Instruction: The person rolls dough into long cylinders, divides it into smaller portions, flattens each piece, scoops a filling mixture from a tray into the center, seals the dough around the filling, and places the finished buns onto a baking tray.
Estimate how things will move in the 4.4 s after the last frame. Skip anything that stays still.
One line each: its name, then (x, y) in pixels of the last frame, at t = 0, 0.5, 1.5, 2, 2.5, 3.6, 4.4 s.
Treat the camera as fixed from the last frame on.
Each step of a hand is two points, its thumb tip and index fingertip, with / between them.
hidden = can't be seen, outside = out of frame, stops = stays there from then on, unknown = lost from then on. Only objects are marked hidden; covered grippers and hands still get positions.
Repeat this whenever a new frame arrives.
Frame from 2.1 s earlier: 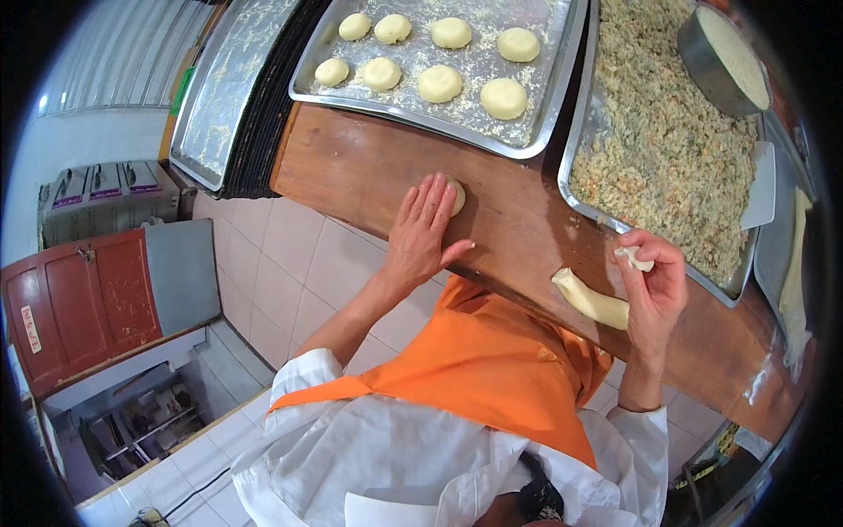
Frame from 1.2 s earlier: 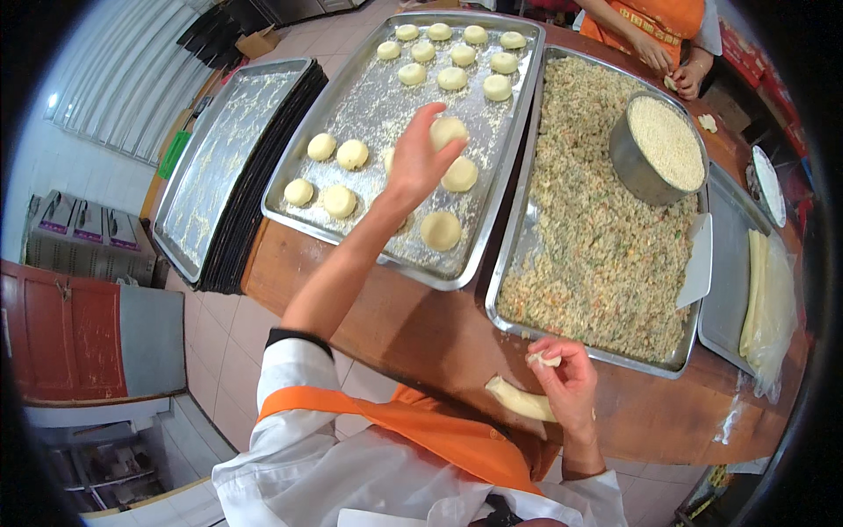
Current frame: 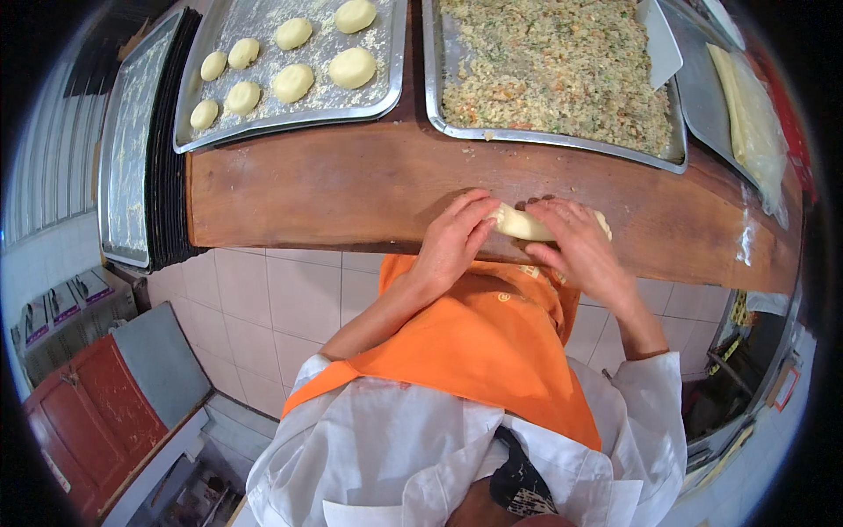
long dough log: (543, 227) (476, 199) (470, 274) (530, 208) stops
filled dough bun: hidden hidden (390, 182) (400, 207) (379, 205) (391, 205) (424, 145)
small dough scrap: (495, 215) (432, 204) hidden hidden hidden hidden hidden
left hand: (489, 227)/(491, 208) (447, 213)/(446, 185) (403, 182)/(395, 156) (435, 211)/(421, 160) (437, 205)/(421, 157) (382, 204)/(383, 187) (405, 118)/(446, 108)
right hand: (542, 245)/(537, 208) (480, 218)/(471, 183) (457, 250)/(467, 232) (518, 35)/outside (481, 35)/(487, 6) (460, 83)/(489, 88) (490, 93)/(504, 83)

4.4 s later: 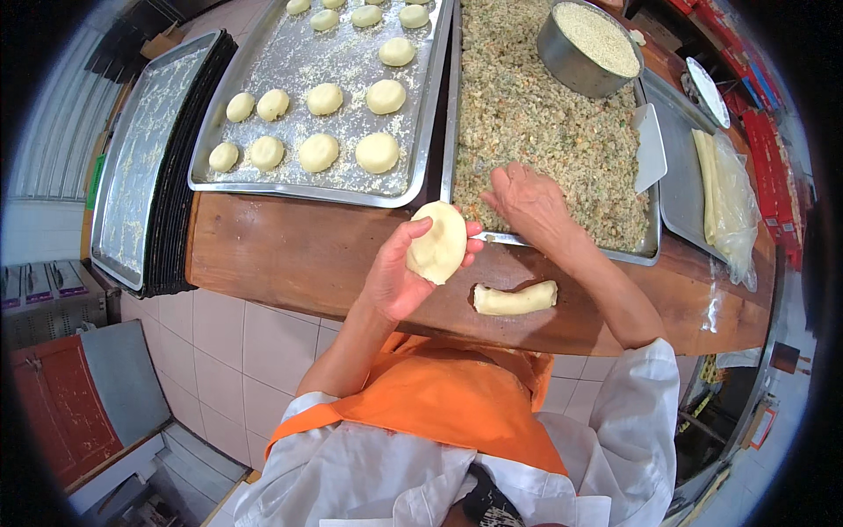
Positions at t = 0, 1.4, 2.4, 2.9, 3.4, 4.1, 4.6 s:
filled dough bun: (436, 242) (476, 166) (506, 159) (511, 164) (497, 149) (521, 184) (521, 200)
lump of filling: hidden (533, 147) (516, 166) (506, 156) (497, 149) (517, 185) (518, 199)
left hand: (424, 217)/(458, 210) (449, 131)/(485, 122) (474, 111)/(500, 115) (494, 126)/(503, 136) (471, 125)/(498, 118) (504, 147)/(529, 145) (496, 156)/(535, 167)
right hand: (493, 192)/(506, 184) (540, 158)/(537, 125) (521, 179)/(526, 148) (518, 186)/(520, 168) (564, 145)/(556, 123) (519, 171)/(517, 142) (519, 244)/(523, 158)

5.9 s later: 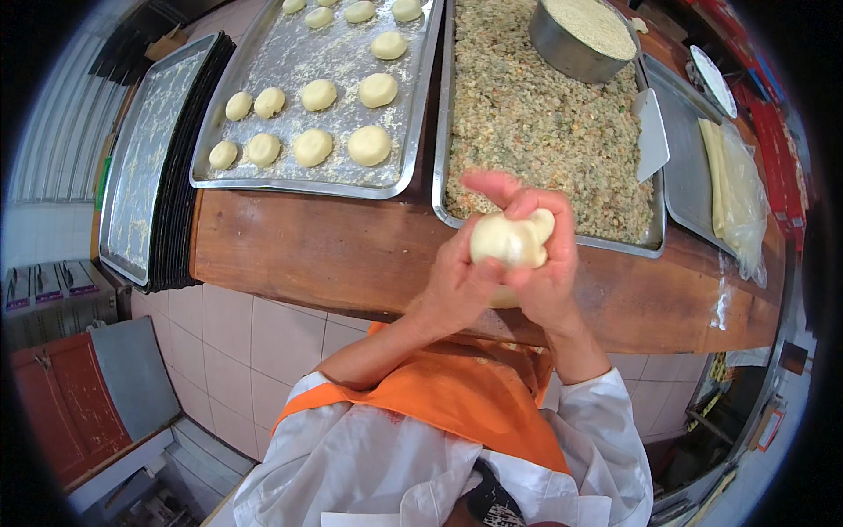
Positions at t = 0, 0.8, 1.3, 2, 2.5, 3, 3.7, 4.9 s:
filled dough bun: (506, 241) (458, 261) (459, 267) (462, 279) (450, 278) (434, 280) (397, 277) (394, 253)
left hand: (485, 233)/(512, 233) (470, 259)/(505, 230) (491, 277)/(488, 245) (489, 282)/(486, 224) (477, 294)/(481, 237) (473, 311)/(458, 231) (404, 262)/(438, 243) (408, 239)/(424, 223)
right hand: (490, 249)/(512, 215) (479, 274)/(487, 212) (493, 259)/(460, 230) (518, 229)/(462, 267) (505, 240)/(440, 233) (483, 238)/(438, 242) (428, 268)/(405, 227) (463, 253)/(453, 225)

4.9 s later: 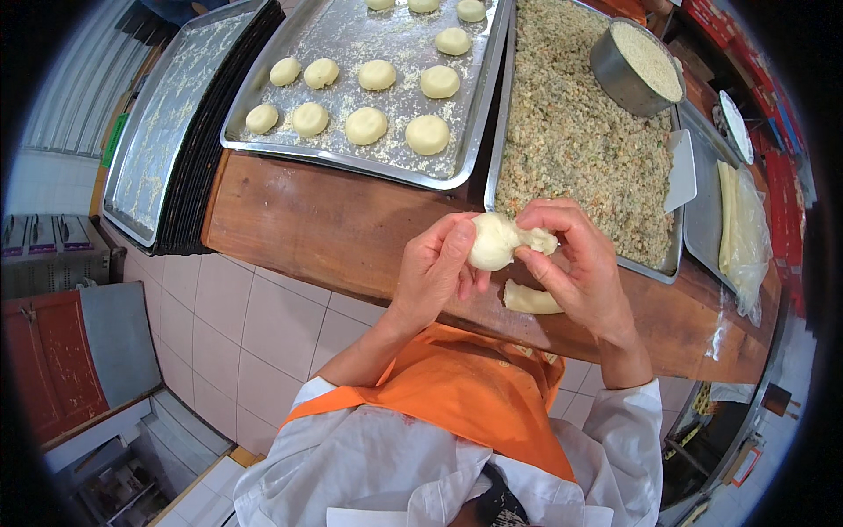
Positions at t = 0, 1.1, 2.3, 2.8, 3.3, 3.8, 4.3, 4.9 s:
long dough log: (533, 300) (533, 300) (533, 300) (533, 300) (519, 288) (500, 283) (492, 288) (485, 290)
filled dough bun: (490, 241) (375, 230) (404, 40) (398, 31) stops
small dough scrap: (537, 240) (538, 270) (542, 268) (524, 252) (436, 253) (471, 267) (464, 277) hidden
left hand: (470, 232)/(482, 219) (390, 268)/(374, 224) (398, 30)/(385, 27) (526, 268)/(532, 238) (432, 250)/(433, 236) (470, 275)/(472, 251) (474, 290)/(472, 271) (490, 285)/(488, 269)
right hand: (527, 252)/(526, 225) (526, 274)/(531, 258) (530, 274)/(536, 262) (514, 272)/(534, 221) (526, 313)/(533, 280) (514, 308)/(520, 274) (507, 309)/(513, 265) (478, 306)/(473, 285)

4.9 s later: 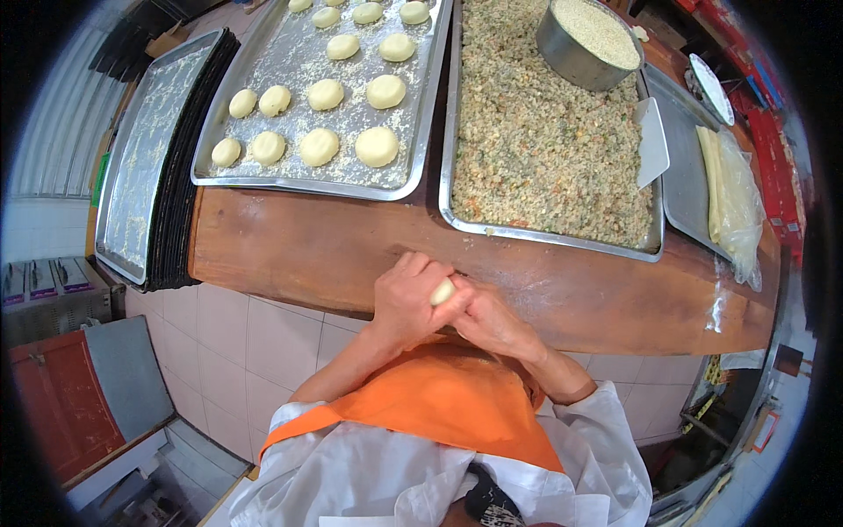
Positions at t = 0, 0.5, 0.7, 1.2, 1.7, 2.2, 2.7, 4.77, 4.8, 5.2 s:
long dough log: (452, 292) (490, 272) (501, 275) stops
filled dough piece: (437, 290) (409, 285) (399, 283) (405, 271) (408, 264) (404, 271) (451, 204) (498, 169) (498, 170) (496, 149)
left hand: (455, 288)/(450, 272) (402, 264)/(407, 231) (426, 289)/(423, 241) (432, 271)/(422, 226) (432, 264)/(422, 220) (391, 280)/(399, 259) (434, 182)/(474, 174) (484, 141)/(487, 140) (484, 144)/(487, 142) (463, 124)/(489, 115)
right hand: (446, 309)/(439, 290) (495, 283)/(492, 258) (483, 141)/(486, 118) (485, 192)/(500, 186) (473, 154)/(474, 149) (504, 149)/(503, 144) (512, 127)/(513, 149) (503, 194)/(505, 177) (501, 196)/(503, 181) (518, 169)/(525, 146)

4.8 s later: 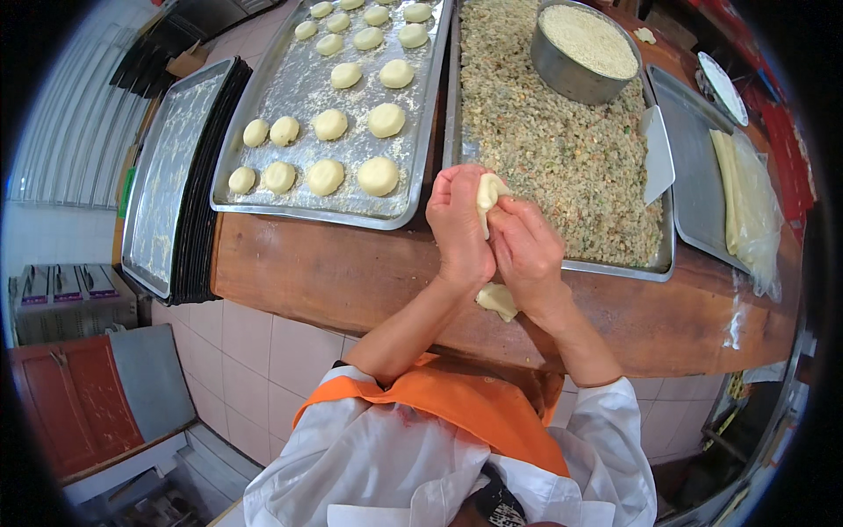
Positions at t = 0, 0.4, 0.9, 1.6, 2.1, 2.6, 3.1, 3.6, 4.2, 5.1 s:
filled dough piece: (489, 199) (486, 178) (494, 205) (510, 295) (494, 281) (497, 283) (495, 286) (476, 300) (470, 300) (459, 295)
lump of filling: hidden (499, 183) (493, 203) hidden hidden hidden hidden hidden hidden hidden
left hand: (474, 173)/(479, 170) (450, 156)/(478, 143) (472, 171)/(497, 168) (515, 274)/(529, 245) (464, 249)/(506, 245) (454, 256)/(500, 268) (468, 280)/(493, 269) (452, 291)/(490, 265) (482, 318)/(473, 264) (441, 305)/(470, 277)
right hand: (493, 225)/(493, 209) (509, 197)/(517, 172) (484, 207)/(491, 171) (493, 291)/(462, 233) (465, 297)/(479, 240) (473, 280)/(482, 254) (464, 288)/(452, 247) (462, 299)/(443, 263) (485, 258)/(460, 288) (452, 290)/(424, 268)

